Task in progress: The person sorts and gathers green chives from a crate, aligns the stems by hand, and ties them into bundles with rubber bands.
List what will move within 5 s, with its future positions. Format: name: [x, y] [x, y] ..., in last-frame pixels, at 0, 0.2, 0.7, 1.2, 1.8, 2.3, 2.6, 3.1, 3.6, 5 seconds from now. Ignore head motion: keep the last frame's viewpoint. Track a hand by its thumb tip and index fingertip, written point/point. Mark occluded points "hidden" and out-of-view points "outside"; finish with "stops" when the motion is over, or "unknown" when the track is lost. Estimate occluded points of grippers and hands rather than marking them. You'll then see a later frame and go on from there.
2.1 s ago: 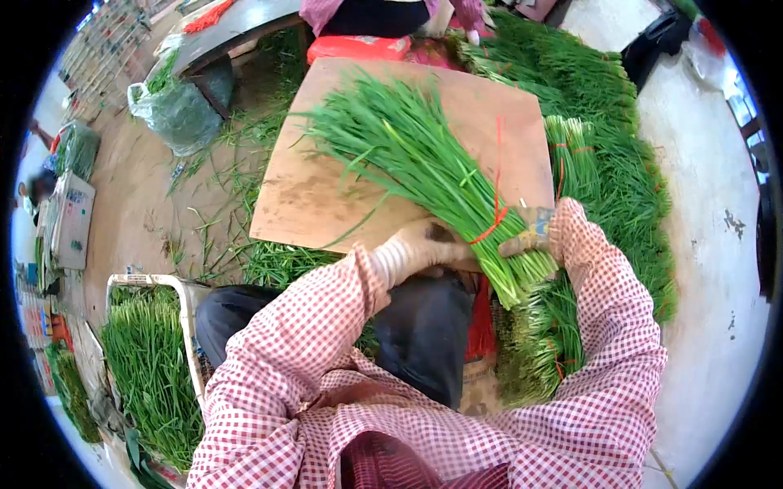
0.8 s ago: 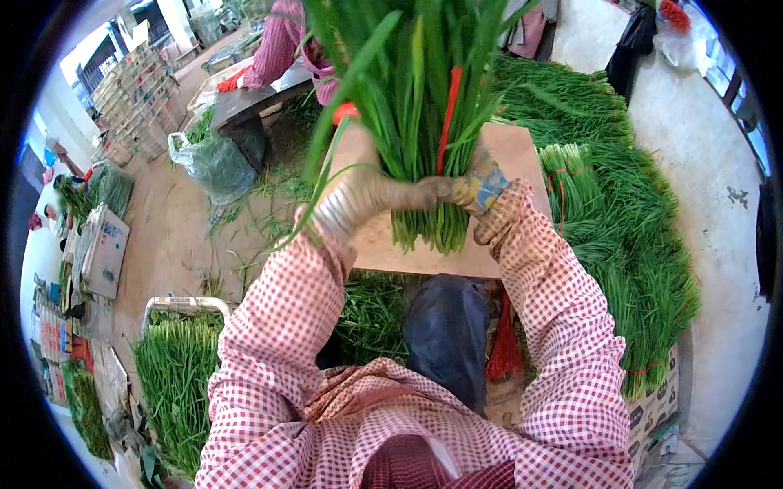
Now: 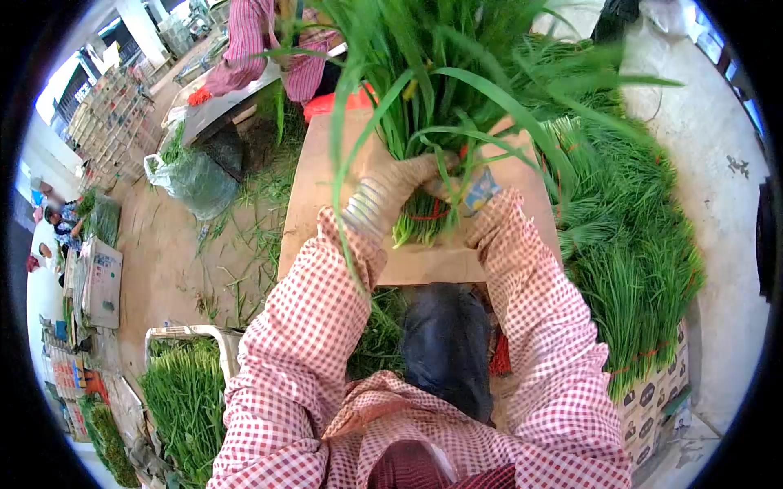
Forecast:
chive bundle tied with red string: [428, 104] [337, 114] [333, 232] [338, 234] [323, 238] [334, 227] [331, 221] [352, 215] [344, 184] [239, 339]
left hand: [449, 159]/[416, 109] [370, 126]/[380, 105] [213, 275]/[232, 262] [259, 306]/[242, 285] [398, 251]/[391, 201] [399, 236]/[405, 178] [403, 236]/[405, 181] [408, 228]/[405, 175] [360, 210]/[358, 168] [143, 309]/[149, 257]
right hand: [421, 178]/[440, 124] [368, 165]/[371, 100] [396, 204]/[391, 155] [380, 235]/[374, 217] [449, 211]/[436, 210] [411, 263]/[412, 266] [417, 227]/[410, 231] [417, 273]/[416, 283] [426, 297]/[451, 228] [302, 400]/[253, 299]

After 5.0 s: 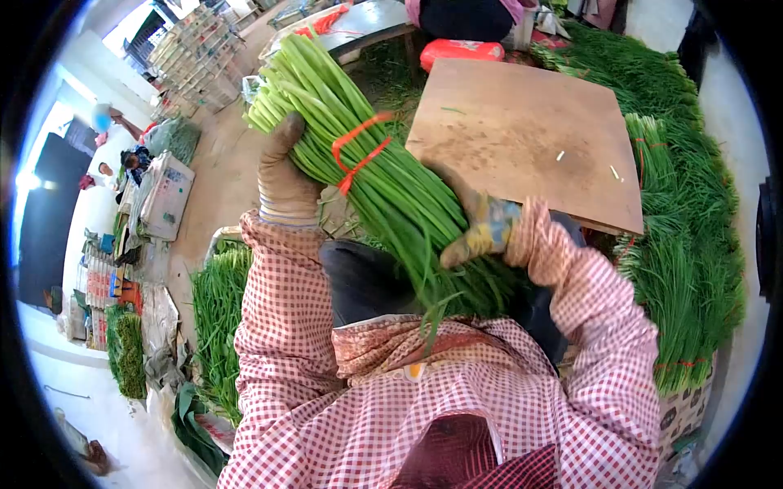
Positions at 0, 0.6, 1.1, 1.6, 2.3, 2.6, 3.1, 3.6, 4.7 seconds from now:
chive bundle tied with red string: [385, 183] [397, 192] [367, 203] [370, 190] [334, 87] [463, 26] [638, 351] [661, 375] [697, 207]
left hand: [299, 121]/[315, 89] [348, 146]/[383, 144] [285, 163]/[305, 157] [313, 155]/[335, 148] [348, 77]/[357, 50] [583, 86]/[556, 7] [635, 418]/[697, 376] [620, 416]/[663, 354] [612, 240]/[634, 209]
right hand: [443, 248]/[414, 148] [447, 219]/[427, 173] [540, 208]/[541, 200] [407, 228]/[425, 181] [488, 227]/[540, 135] [605, 248]/[735, 165] [648, 375]/[673, 340] [643, 402]/[677, 374] [708, 219]/[712, 184]

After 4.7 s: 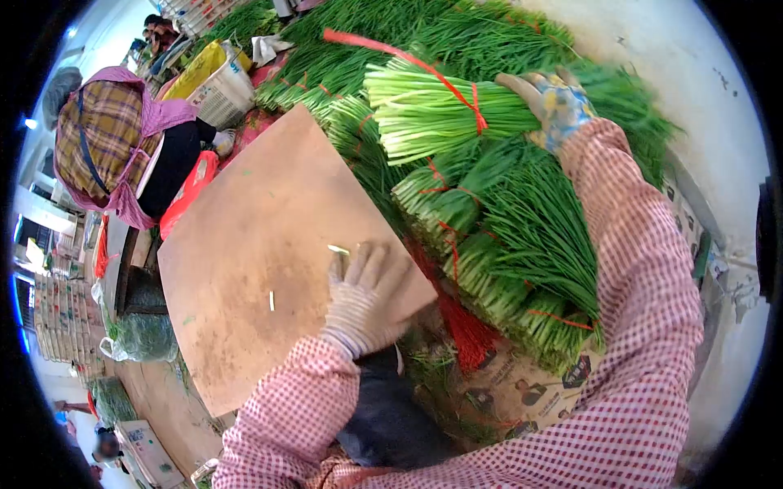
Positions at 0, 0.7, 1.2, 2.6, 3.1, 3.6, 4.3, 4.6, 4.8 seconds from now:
chive bundle tied with red string: [514, 110] [438, 121] stops
loose red tying string: hidden hidden hidden hidden hidden [501, 363] [466, 374] [302, 295] [295, 298]
left hand: [402, 320]/[401, 259] [406, 315]/[407, 259] [397, 298]/[402, 259] [391, 307]/[405, 259] [393, 305]/[410, 258] [398, 307]/[405, 257] [243, 324]/[217, 299] [202, 407]/[182, 396] [214, 453]/[204, 447]
right hand: [537, 134]/[507, 81] [453, 256]/[450, 240] [402, 164]/[391, 147] [490, 382]/[499, 377] [480, 353]/[490, 346] [495, 372]/[501, 366] [473, 399]/[478, 382] [246, 215]/[241, 215] [245, 195]/[236, 189]

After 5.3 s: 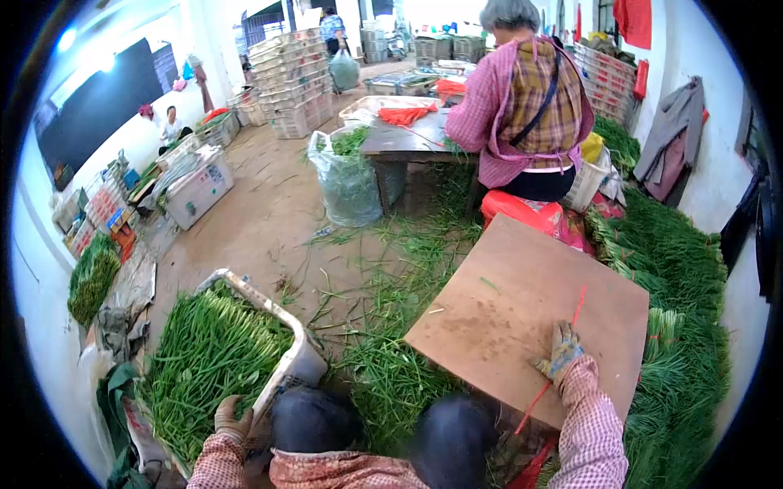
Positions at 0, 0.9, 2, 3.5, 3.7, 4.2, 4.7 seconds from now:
white plastic crate of chives: [223, 367] [202, 388] [226, 390] stops
small tuft of weeds and stray leaves: hidden hidden hidden [138, 393] [141, 387] [142, 398] [125, 438]
left hand: [249, 412]/[238, 398] [237, 460]/[229, 453] [219, 456]/[215, 460] [163, 397]/[148, 388] [160, 395]/[150, 396] [153, 400]/[152, 400] [139, 442]/[137, 443]
right hand: [534, 358]/[558, 323] [288, 365]/[283, 357] [175, 411]/[155, 382] [203, 418]/[177, 400] [201, 419]/[178, 403] stops

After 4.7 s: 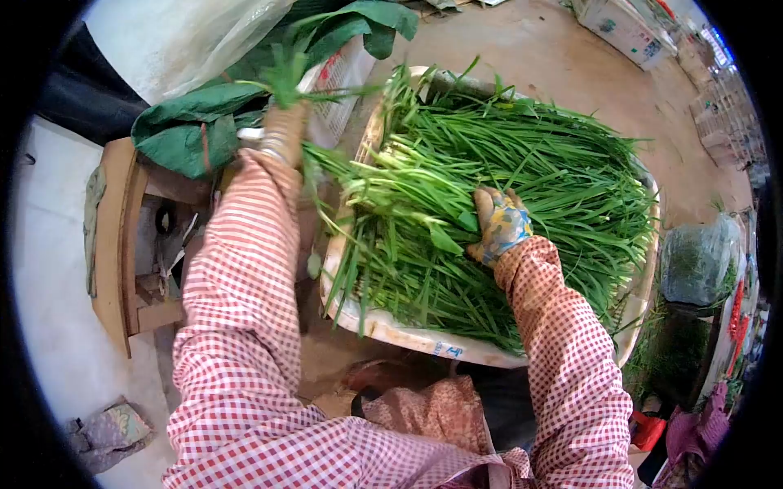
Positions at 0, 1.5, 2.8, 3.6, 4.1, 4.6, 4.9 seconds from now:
small tuft of weeds and stray leaves: [288, 86] [146, 156] hidden hidden hidden hidden hidden
left hand: [305, 112]/[297, 106] [162, 175]/[170, 170] [522, 428]/[534, 423] [446, 342]/[450, 327] [413, 153]/[411, 126] [434, 172]/[427, 164] [424, 297]/[424, 282]
right hand: [470, 245]/[476, 191] [477, 248]/[483, 185] [618, 364]/[641, 349] [433, 241]/[448, 166] [491, 183]/[494, 171] [617, 405]/[640, 384] [471, 255]/[483, 150]

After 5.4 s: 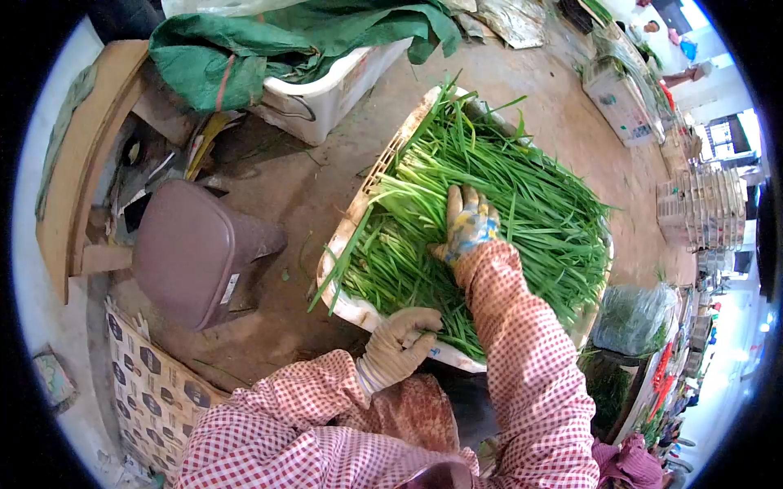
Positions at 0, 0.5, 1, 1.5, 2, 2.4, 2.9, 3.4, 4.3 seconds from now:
untied handful of chives: [447, 214] [444, 216] [482, 220] [452, 240] [441, 233] [498, 230] [493, 246] [541, 268] [644, 357]
left hand: [431, 339]/[434, 324] [433, 304]/[430, 284] [425, 229]/[420, 214] [391, 169]/[433, 172] [401, 177]/[431, 173] [444, 223]/[460, 178] [446, 192]/[495, 191] [462, 218]/[465, 180] [484, 227]/[486, 200]
right hand: [436, 248]/[461, 186] [443, 253]/[463, 190] [485, 248]/[510, 185] [469, 293]/[486, 223] [421, 247]/[429, 161] [469, 220]/[488, 160] [453, 254]/[471, 159] [529, 243]/[554, 209] [714, 389]/[726, 376]

